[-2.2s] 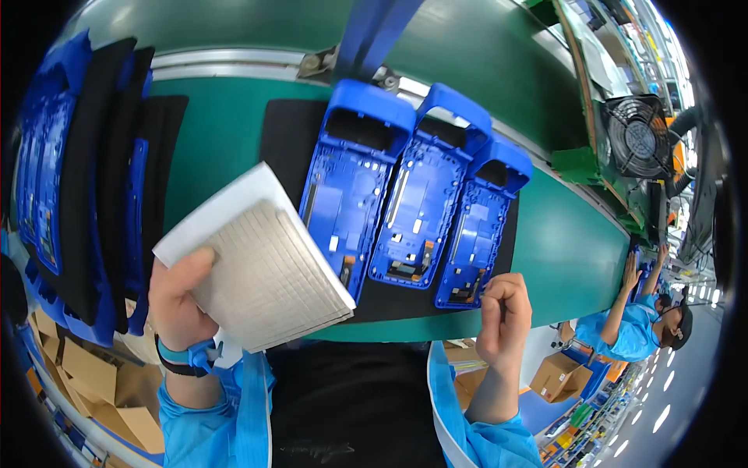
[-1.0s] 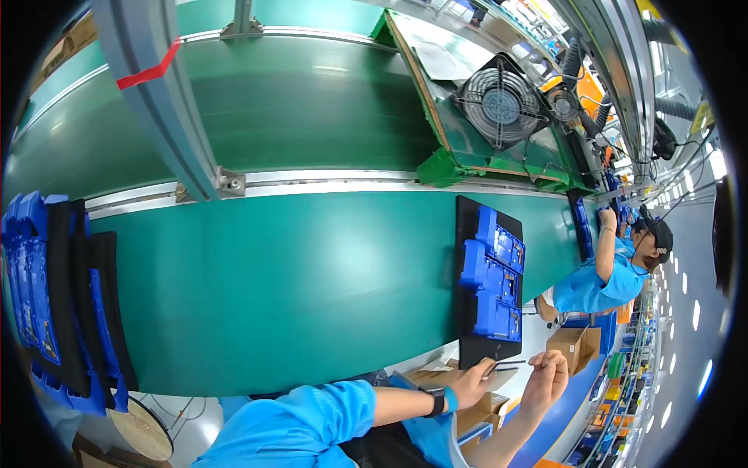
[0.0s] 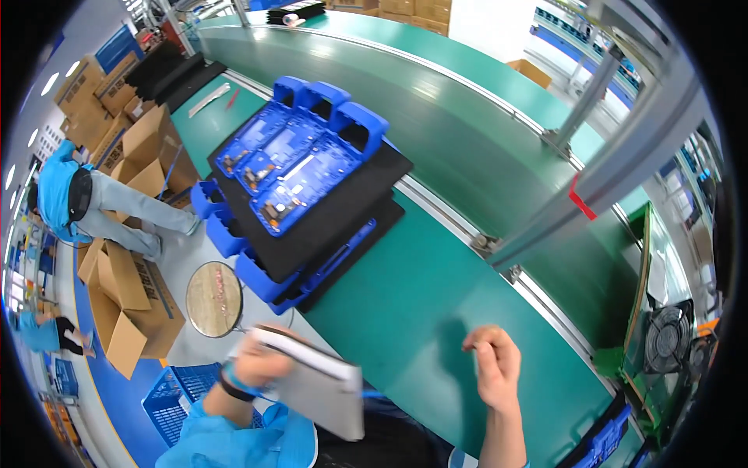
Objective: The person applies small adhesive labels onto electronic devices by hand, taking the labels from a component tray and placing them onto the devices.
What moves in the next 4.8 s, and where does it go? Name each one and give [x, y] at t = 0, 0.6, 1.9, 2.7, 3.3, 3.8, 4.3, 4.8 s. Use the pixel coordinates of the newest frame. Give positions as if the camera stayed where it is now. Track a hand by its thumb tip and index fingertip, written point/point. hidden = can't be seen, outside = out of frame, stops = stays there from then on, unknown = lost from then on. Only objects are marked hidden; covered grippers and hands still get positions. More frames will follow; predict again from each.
sheet of grey adhesive pads: [313, 380] [189, 175] [195, 205] [231, 206] [276, 182] [282, 174] [313, 298] [348, 388]
stack of black foam trays with blue housings: [302, 187] [302, 187] [297, 190] [367, 244] [476, 365] stops
small grey adhesive pad: hidden [382, 275] [371, 308] hidden hidden hidden hidden [457, 428]
left hand: [283, 361]/[300, 351] [177, 163]/[198, 161] [197, 177]/[217, 179] [228, 188]/[256, 189] [267, 171]/[281, 168] [273, 155]/[283, 152] [298, 264]/[323, 248] [354, 348]/[364, 350]
right hand: [480, 344]/[475, 348] [390, 271]/[384, 279] [378, 304]/[375, 313] [412, 351]/[417, 339] [403, 274]/[408, 287] [146, 156]/[158, 138] unknown

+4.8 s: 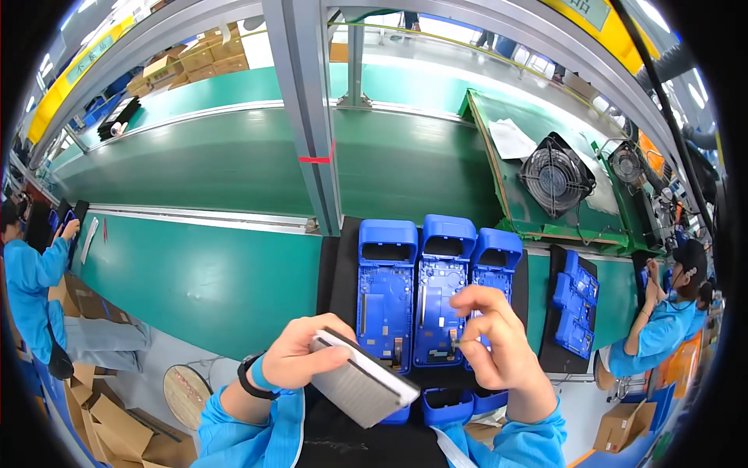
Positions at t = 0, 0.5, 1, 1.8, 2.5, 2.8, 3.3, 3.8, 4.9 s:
sheet of grey adhesive pads: [362, 379] [368, 407] [378, 416] [384, 420] [392, 401] [393, 399] [385, 402] [394, 385] [377, 398]
small grey adhesive pad: [455, 345] [447, 331] [450, 323] [453, 319] [432, 328] [431, 331] [429, 341] [429, 332] [431, 344]
left hand: [342, 349]/[349, 346] [393, 334]/[408, 339] [412, 354]/[439, 317] [410, 370]/[443, 316] [423, 339]/[425, 331] [419, 336]/[425, 329] [414, 340]/[427, 325] [418, 339]/[423, 326] [420, 355]/[426, 340]
right hand: [465, 340]/[472, 338] [446, 334]/[453, 330] [455, 330]/[458, 327] [455, 327]/[464, 322] [436, 358]/[435, 335] [434, 362]/[430, 338] [437, 358]/[433, 340] [438, 364]/[431, 333] [443, 348]/[441, 335]

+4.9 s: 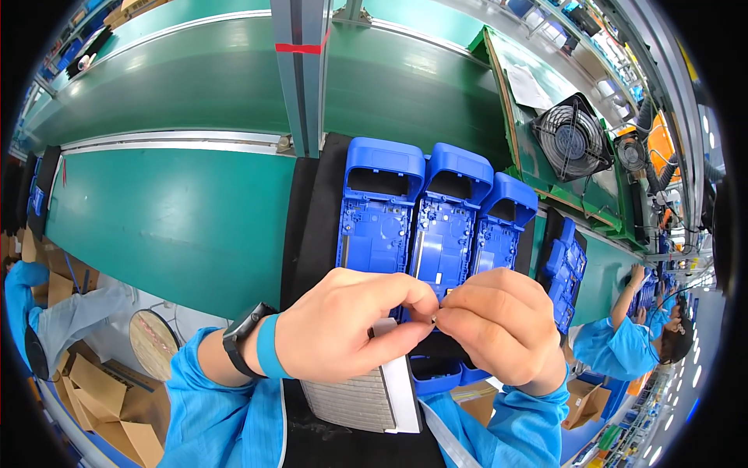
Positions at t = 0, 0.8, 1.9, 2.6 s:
sheet of grey adhesive pads: [360, 384] [361, 383] [202, 334] [206, 332]
small grey adhesive pad: [434, 318] [447, 308] [485, 315] [485, 317]
left hand: [417, 329]/[428, 313] [411, 327]/[421, 288] [200, 228]/[216, 225] [206, 228]/[219, 223]
right hand: [446, 323]/[450, 310] [461, 303]/[463, 304] [491, 318]/[495, 308] [492, 317]/[496, 308]

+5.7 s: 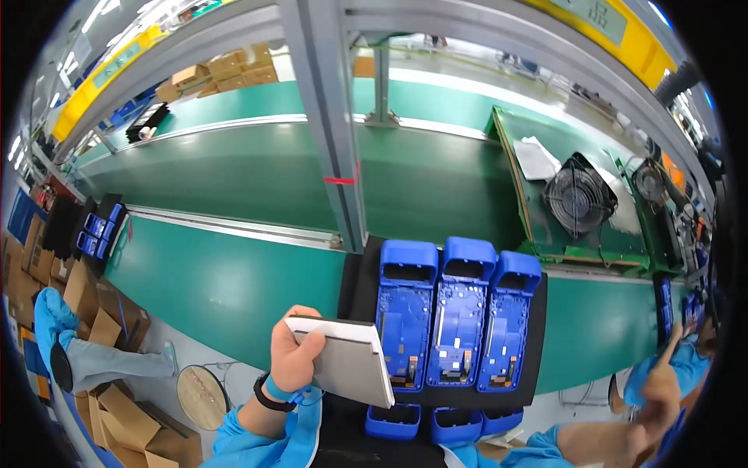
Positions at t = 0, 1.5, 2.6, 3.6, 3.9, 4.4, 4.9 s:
sheet of grey adhesive pads: [345, 360] [438, 342] [426, 335] [350, 340] [352, 340] stops
left hand: [324, 333]/[321, 321] [429, 350]/[417, 325] [400, 354]/[400, 341] [332, 356]/[308, 320] [334, 356]/[310, 320] [343, 361]/[320, 328] [348, 362]/[324, 327]
right hand: [617, 424]/[639, 386] [485, 350]/[494, 339] [484, 330]/[486, 329] [497, 361]/[495, 356] [501, 363]/[502, 358] [465, 367]/[462, 358] [464, 364]/[461, 354]

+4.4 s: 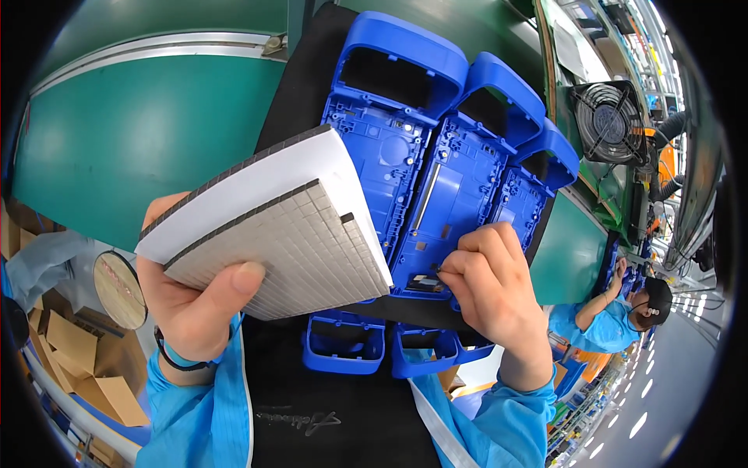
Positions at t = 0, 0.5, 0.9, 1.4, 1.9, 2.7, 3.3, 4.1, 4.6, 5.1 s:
sheet of grey adhesive pads: [269, 230] [278, 227] [330, 246] [353, 257] [388, 295] [210, 204] [208, 209] [202, 211] [188, 217] [182, 218]
left hand: [252, 274]/[207, 193] [261, 275]/[215, 191] [319, 286]/[281, 214] [350, 302]/[301, 245] [330, 325]/[333, 304] [184, 249]/[145, 190] [186, 256]/[147, 196] [183, 260]/[144, 201] stops
right hand: [449, 274]/[455, 264] [448, 269]/[453, 258] [453, 272]/[470, 253] [446, 241]/[462, 231] [473, 244]/[472, 238] [443, 248]/[444, 240] [444, 243]/[451, 239] [430, 267]/[433, 262] [381, 270]/[372, 263] [380, 265]/[370, 256]

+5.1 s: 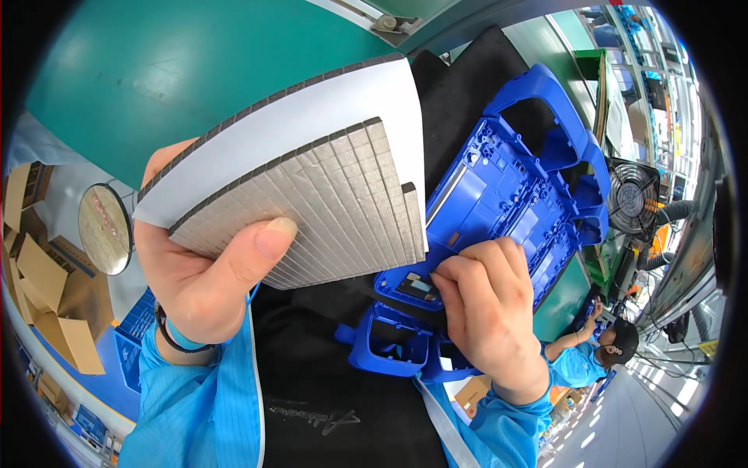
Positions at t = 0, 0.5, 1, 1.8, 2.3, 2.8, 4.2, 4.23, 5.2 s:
sheet of grey adhesive pads: [298, 181] [325, 206] [299, 190] [292, 155] [289, 160] [301, 176] [240, 119] [244, 120] [249, 164]
left hand: [278, 239]/[225, 135] [308, 255]/[259, 154] [278, 243]/[231, 151] [269, 238]/[234, 111] [268, 208]/[228, 107] [287, 237]/[253, 131] [207, 197]/[154, 113] [210, 198]/[157, 113] [205, 207]/[179, 124]
right hand: [448, 276]/[452, 268] [486, 270]/[501, 260] [444, 282]/[451, 272] [446, 302]/[445, 286] [452, 298]/[451, 282] [458, 295]/[464, 273] [441, 268]/[443, 260] stops

